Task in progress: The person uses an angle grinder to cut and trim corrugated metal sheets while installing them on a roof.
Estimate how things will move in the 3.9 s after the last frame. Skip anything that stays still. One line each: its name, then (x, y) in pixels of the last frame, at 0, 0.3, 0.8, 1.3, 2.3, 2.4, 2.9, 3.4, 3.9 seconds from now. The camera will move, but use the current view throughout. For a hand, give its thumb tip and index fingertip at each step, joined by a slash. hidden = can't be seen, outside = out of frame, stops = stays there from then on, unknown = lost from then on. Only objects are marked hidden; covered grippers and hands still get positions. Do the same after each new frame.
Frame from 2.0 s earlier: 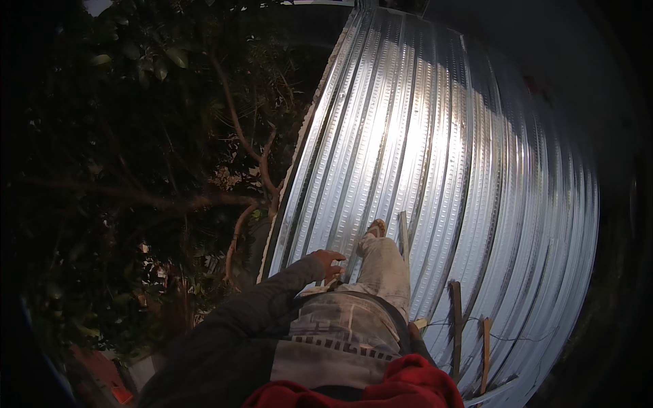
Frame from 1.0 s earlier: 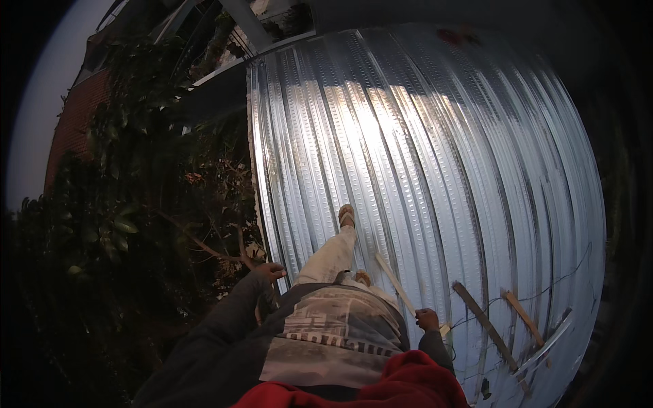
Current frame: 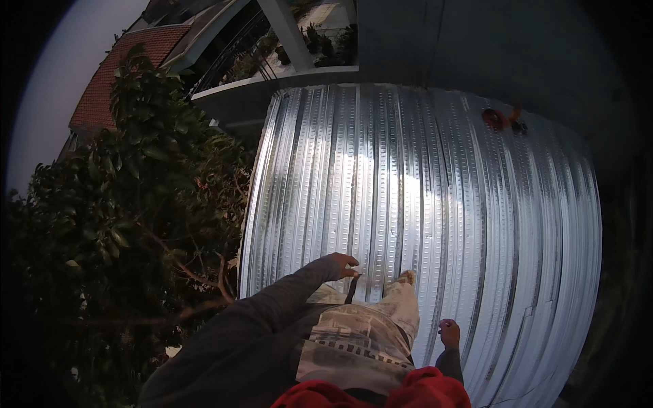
left hand: (358, 275)/(356, 264) (296, 274)/(293, 276) (315, 221)/(312, 222) (323, 141)/(318, 145) (327, 143)/(327, 151) (322, 141)/(322, 149) (394, 158)/(401, 164) (313, 82)/(313, 90) (353, 71)/(350, 81)
right hand: (442, 321)/(442, 323) (539, 228)/(537, 230) (445, 233)/(449, 235) (457, 166)/(461, 169) (344, 82)/(344, 83) (342, 80)/(342, 82) (325, 69)/(326, 71) (316, 70)/(307, 73) (313, 71)/(309, 79)

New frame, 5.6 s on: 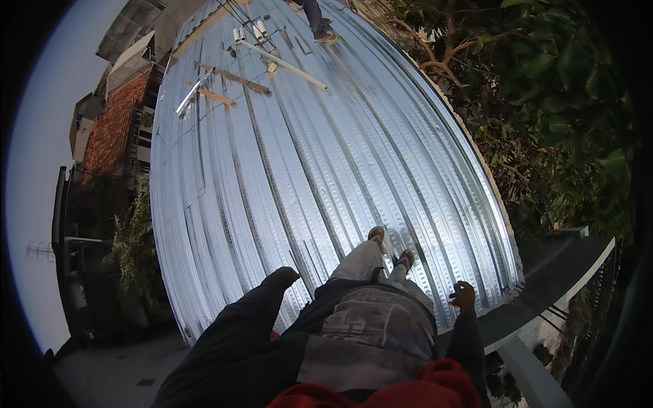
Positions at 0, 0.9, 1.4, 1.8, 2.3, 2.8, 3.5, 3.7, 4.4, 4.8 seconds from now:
left hand: (304, 276)/(296, 280) (372, 288)/(372, 292) (384, 305)/(376, 298) (425, 263)/(426, 259) (436, 259)/(442, 257) stops
right hand: (455, 288)/(455, 285) (427, 285)/(430, 282) (441, 309)/(453, 309) (460, 290)/(473, 288) (461, 284)/(473, 279) (463, 282)/(475, 281) (469, 279)/(482, 275) stops

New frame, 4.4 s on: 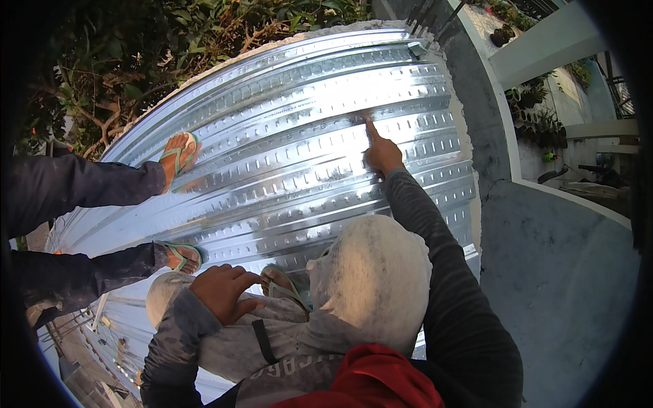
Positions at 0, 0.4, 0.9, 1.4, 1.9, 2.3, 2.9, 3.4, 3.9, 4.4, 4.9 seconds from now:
left hand: (261, 308)/(257, 284) (259, 310)/(255, 285) (256, 306)/(252, 282) (264, 295)/(258, 271) (292, 330)/(291, 304) (301, 369)/(293, 346) unknown
right hand: (371, 151)/(370, 118) (372, 151)/(370, 118) (373, 152)/(371, 119) (395, 148)/(395, 147) (394, 301)/(368, 268) (369, 402)/(370, 379) outside (515, 356)/(517, 326) unknown

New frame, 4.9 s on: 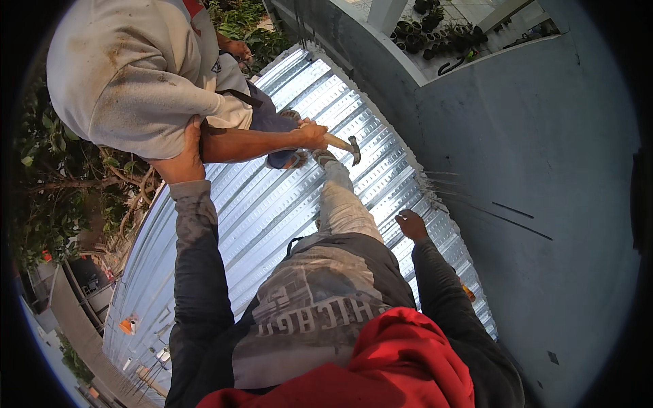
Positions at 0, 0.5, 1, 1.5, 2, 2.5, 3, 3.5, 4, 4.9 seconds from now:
left hand: (199, 119)/(149, 121) (294, 156)/(261, 127) (297, 263)/(291, 254) (312, 209)/(306, 204) (307, 269)/(307, 253) (303, 271)/(301, 254) (307, 268)/(307, 251) (309, 265)/(308, 248) stops
right hand: (396, 218)/(400, 213) (403, 257)/(406, 257) (401, 260)/(400, 260) (405, 263)/(404, 262) (392, 241)/(403, 230) (394, 197)/(405, 188) (394, 201)/(407, 200) (392, 205)/(401, 200) (391, 208)/(400, 203) (401, 204)/(406, 200)

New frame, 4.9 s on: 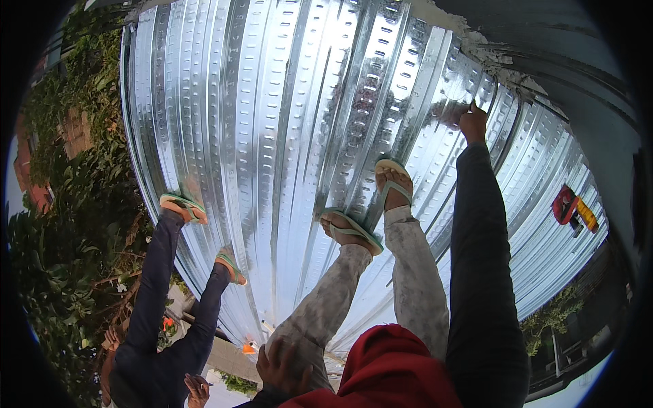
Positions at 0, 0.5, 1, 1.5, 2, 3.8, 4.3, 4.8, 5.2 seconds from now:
left hand: (308, 367)/(295, 347) (338, 368)/(324, 344) (383, 397)/(388, 386) (470, 397)/(484, 386) (418, 398)/(423, 387) (404, 374)/(405, 371) (348, 402)/(350, 399) (372, 393)/(374, 389) (367, 390)/(368, 386)
right hand: (460, 113)/(465, 99) (462, 285)/(471, 279) (528, 148)/(513, 75) (116, 309)/(112, 299) outside (299, 391)/(298, 387) (286, 381)/(285, 379) (287, 393)/(287, 390) (299, 394)/(299, 392)

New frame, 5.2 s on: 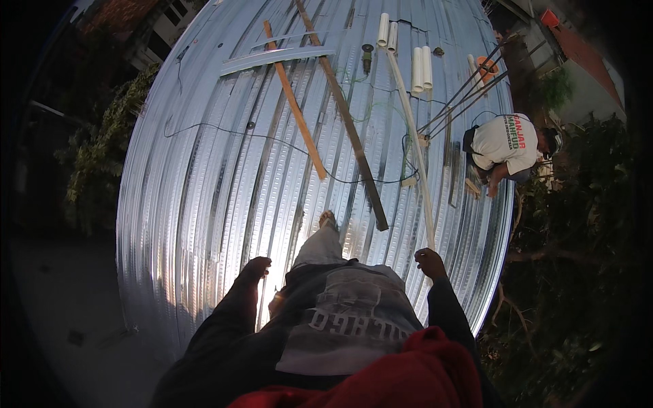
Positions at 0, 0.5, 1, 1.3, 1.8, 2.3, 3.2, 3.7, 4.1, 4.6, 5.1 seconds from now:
green angle grinder with green cord: (366, 58) (366, 58) (366, 58) (366, 58) (366, 58) (366, 58) (359, 58) outside outside (308, 2) (371, 75)
cream extension socket with black cable: (408, 182) (408, 182) (408, 182) (408, 182) (408, 182) (408, 182) (408, 182) (408, 182) (408, 182) (369, 248) (250, 359)
left hand: (270, 260)/(271, 260) (274, 189)/(275, 188) (294, 208)/(297, 207) (276, 171)/(277, 174) (313, 105)/(303, 95) (290, 84)/(290, 84) (333, 70)/(329, 76) outside/(379, 3) outside outside (375, 69)/(374, 85)
right hand: (417, 254)/(417, 255) (461, 240)/(461, 240) (419, 176)/(421, 175) (412, 146)/(412, 149) (365, 102)/(372, 107) (355, 82)/(365, 80) (346, 71)/(353, 77) (359, 126)/(362, 133) (441, 232)/(441, 236) outside outside

